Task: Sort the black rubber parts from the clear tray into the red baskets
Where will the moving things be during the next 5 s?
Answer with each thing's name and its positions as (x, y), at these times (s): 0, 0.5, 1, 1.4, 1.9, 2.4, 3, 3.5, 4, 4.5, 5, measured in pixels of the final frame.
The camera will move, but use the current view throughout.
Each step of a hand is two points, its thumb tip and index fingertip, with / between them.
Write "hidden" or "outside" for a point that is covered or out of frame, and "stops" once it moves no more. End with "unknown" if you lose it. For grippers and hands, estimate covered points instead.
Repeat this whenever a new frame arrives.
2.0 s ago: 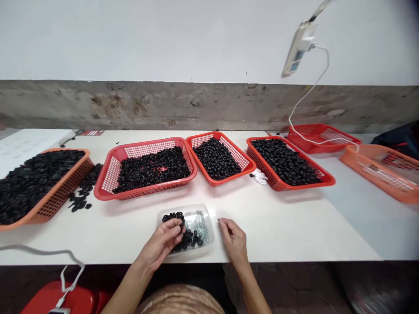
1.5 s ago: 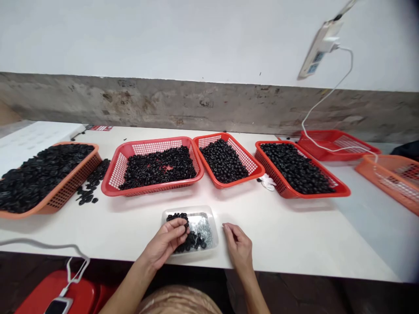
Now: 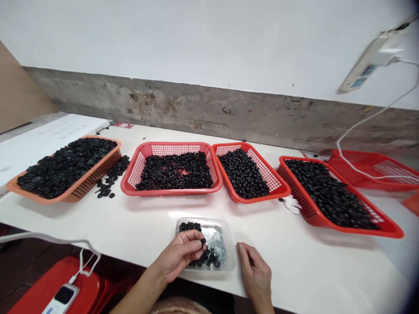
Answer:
small black rubber part: (204, 242) (203, 243) (206, 240) (209, 243) (209, 241) (211, 240) (212, 243) (209, 240) (208, 240) (210, 243) (216, 244)
left hand: (203, 244)/(203, 240) (202, 245)/(203, 241) (206, 243)/(207, 240) (212, 242)/(214, 241) (210, 243)/(208, 227) (212, 238)/(211, 230) (212, 245)/(214, 245) (211, 240)/(211, 243) (209, 241)/(213, 240) (212, 244)/(216, 243) (216, 243)/(218, 249)
right hand: (241, 248)/(237, 246) (238, 249)/(238, 246) (220, 248)/(214, 237) (222, 241)/(216, 238) (217, 242)/(210, 238) (214, 244)/(212, 230) (218, 245)/(208, 237) (206, 249)/(208, 232) (209, 243)/(207, 227) (209, 246)/(207, 230) (213, 245)/(210, 233)

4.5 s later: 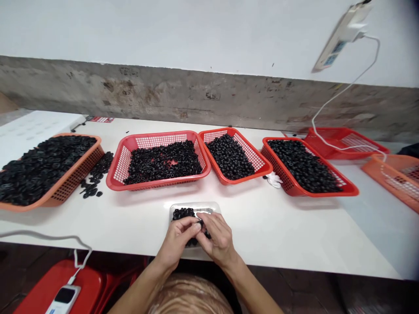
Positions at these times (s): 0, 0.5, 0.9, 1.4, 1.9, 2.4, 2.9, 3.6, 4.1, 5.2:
small black rubber part: (200, 223) (206, 223) (204, 226) (204, 226) (209, 226) (208, 227) (204, 226) (208, 223) (207, 224) hidden
left hand: (202, 224)/(206, 223) (206, 222)/(209, 227) (204, 225)/(207, 226) (204, 226)/(208, 226) (209, 227)/(213, 224) (208, 228)/(210, 228) (205, 226)/(208, 228) (209, 225)/(213, 220) (211, 225)/(216, 220) (154, 209)/(154, 209)
right hand: (200, 226)/(197, 212) (204, 225)/(200, 214) (204, 229)/(199, 215) (200, 230)/(198, 216) (205, 228)/(206, 217) (207, 231)/(203, 216) (205, 231)/(201, 217) (205, 228)/(206, 212) (204, 232)/(202, 215) (246, 205)/(245, 211)

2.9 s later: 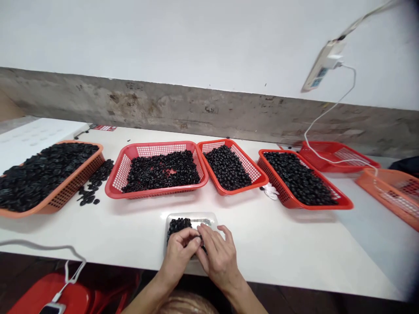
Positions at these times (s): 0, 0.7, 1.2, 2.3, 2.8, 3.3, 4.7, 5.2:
left hand: (201, 237)/(205, 239) (205, 236)/(210, 231) (207, 236)/(213, 231) (151, 219)/(151, 218) (148, 220)/(149, 226) (146, 224)/(149, 219) (155, 236)/(152, 224) (155, 236)/(153, 225)
right hand: (201, 242)/(198, 227) (202, 238)/(203, 222) (200, 244)/(199, 225) (243, 217)/(243, 223) (243, 218)/(242, 223) (242, 220)/(242, 224) unknown

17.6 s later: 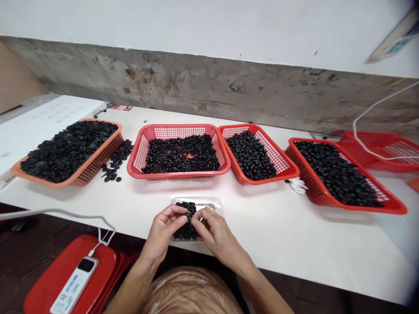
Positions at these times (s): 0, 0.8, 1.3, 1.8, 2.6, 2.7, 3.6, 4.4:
small black rubber part: (189, 215) (177, 217) (181, 216) (189, 210) (177, 216) (177, 216) (185, 216) (189, 212)
left hand: (188, 216)/(186, 212) (177, 218)/(178, 216) unknown
right hand: (194, 220)/(195, 227) (181, 220)/(177, 216) (184, 219)/(183, 216) (184, 224)/(186, 210) (206, 208)/(203, 209) (205, 208)/(203, 210) (195, 212)/(190, 208) (195, 215)/(184, 209)

